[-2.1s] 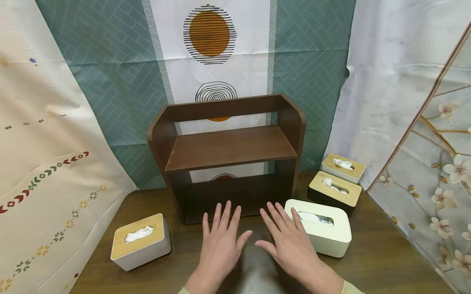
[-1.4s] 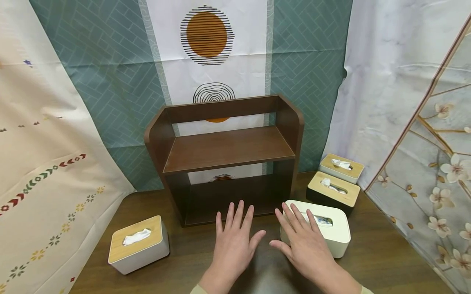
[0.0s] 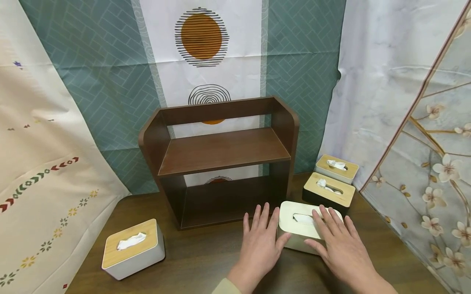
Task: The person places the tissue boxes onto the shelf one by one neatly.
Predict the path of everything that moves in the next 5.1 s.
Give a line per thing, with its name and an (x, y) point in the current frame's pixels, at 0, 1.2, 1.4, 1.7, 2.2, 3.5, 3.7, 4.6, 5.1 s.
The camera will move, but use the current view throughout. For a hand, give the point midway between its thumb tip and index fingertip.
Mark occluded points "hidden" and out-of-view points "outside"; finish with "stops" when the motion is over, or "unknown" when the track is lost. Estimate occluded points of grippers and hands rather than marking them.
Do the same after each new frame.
pale green tissue box: (309, 226) (309, 226) (309, 226) (309, 226) (310, 227) (282, 221) (275, 220) (254, 209) (250, 198)
left hand: (282, 221) (292, 226) (292, 225) (292, 226) (291, 227) (263, 225) (257, 223) (236, 215) (233, 203)
right hand: (307, 228) (327, 233) (327, 233) (326, 233) (326, 231) (297, 224) (291, 221) (266, 207) (261, 196)

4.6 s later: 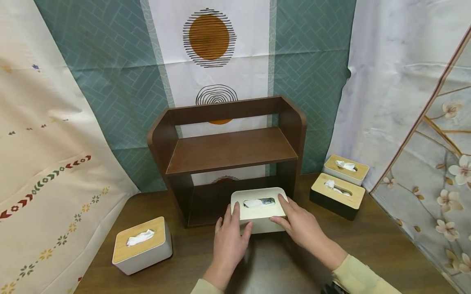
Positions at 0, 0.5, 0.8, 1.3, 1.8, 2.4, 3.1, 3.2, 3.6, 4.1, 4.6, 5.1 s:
pale green tissue box: (260, 209) (256, 198) stops
left hand: (242, 214) (240, 203) (238, 199) (238, 198) (239, 197) (235, 202) (216, 209) (213, 210) (194, 217) (165, 228) (145, 239) (132, 243)
right hand: (273, 208) (268, 196) (266, 192) (265, 189) (266, 189) (257, 198) (233, 208) (229, 211) (211, 221) (198, 232) (184, 241) (167, 246)

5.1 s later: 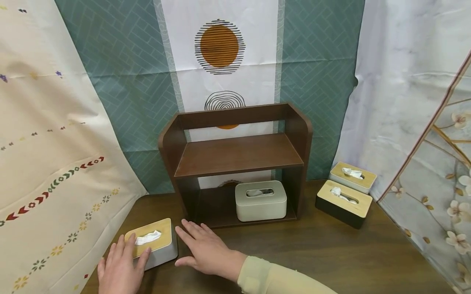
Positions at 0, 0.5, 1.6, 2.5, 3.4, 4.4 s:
white square tissue box with wooden lid: (151, 243) (151, 243) (150, 245) (151, 247) (165, 246) (198, 231)
left hand: (139, 242) (133, 247) (132, 251) (136, 253) (149, 248) (183, 234)
right hand: (173, 246) (161, 251) (156, 252) (155, 258) (170, 257) (204, 241)

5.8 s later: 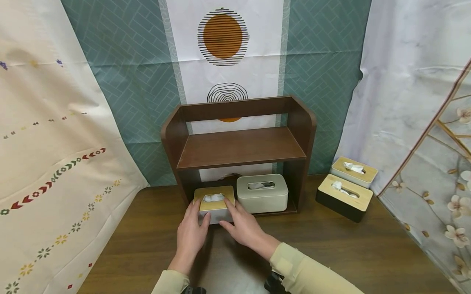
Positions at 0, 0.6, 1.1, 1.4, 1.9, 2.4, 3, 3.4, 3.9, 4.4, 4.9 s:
left hand: (202, 208) (202, 206) (202, 208) (200, 214) (201, 210) (201, 210) (202, 211) (209, 214) (232, 213) (247, 212) (263, 213)
right hand: (220, 210) (222, 207) (226, 209) (227, 212) (226, 208) (226, 209) (225, 209) (231, 216) (252, 219) (271, 223) (290, 225)

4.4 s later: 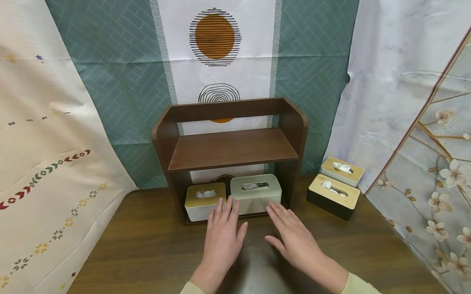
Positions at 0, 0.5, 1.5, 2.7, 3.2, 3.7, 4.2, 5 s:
left hand: (240, 213) (257, 214) (297, 213) (321, 202) stops
right hand: (264, 224) (284, 225) (315, 228) (340, 218) (338, 214) stops

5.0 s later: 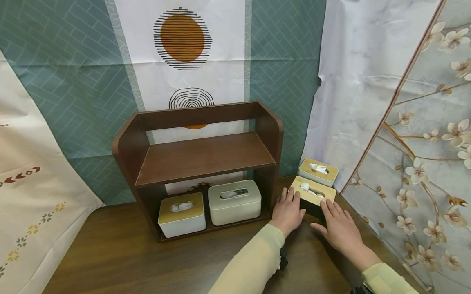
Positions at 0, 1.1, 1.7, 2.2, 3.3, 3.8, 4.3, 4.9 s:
black tissue box with wooden lid: (313, 196) (314, 206) (313, 207) (313, 208) (316, 210) (315, 211) (310, 210) (298, 206)
left hand: (301, 202) (301, 214) (299, 207) (299, 208) (300, 210) (298, 213) (292, 214) (277, 215)
right hand: (315, 214) (320, 227) (324, 220) (323, 220) (329, 218) (329, 218) (325, 216) (315, 212)

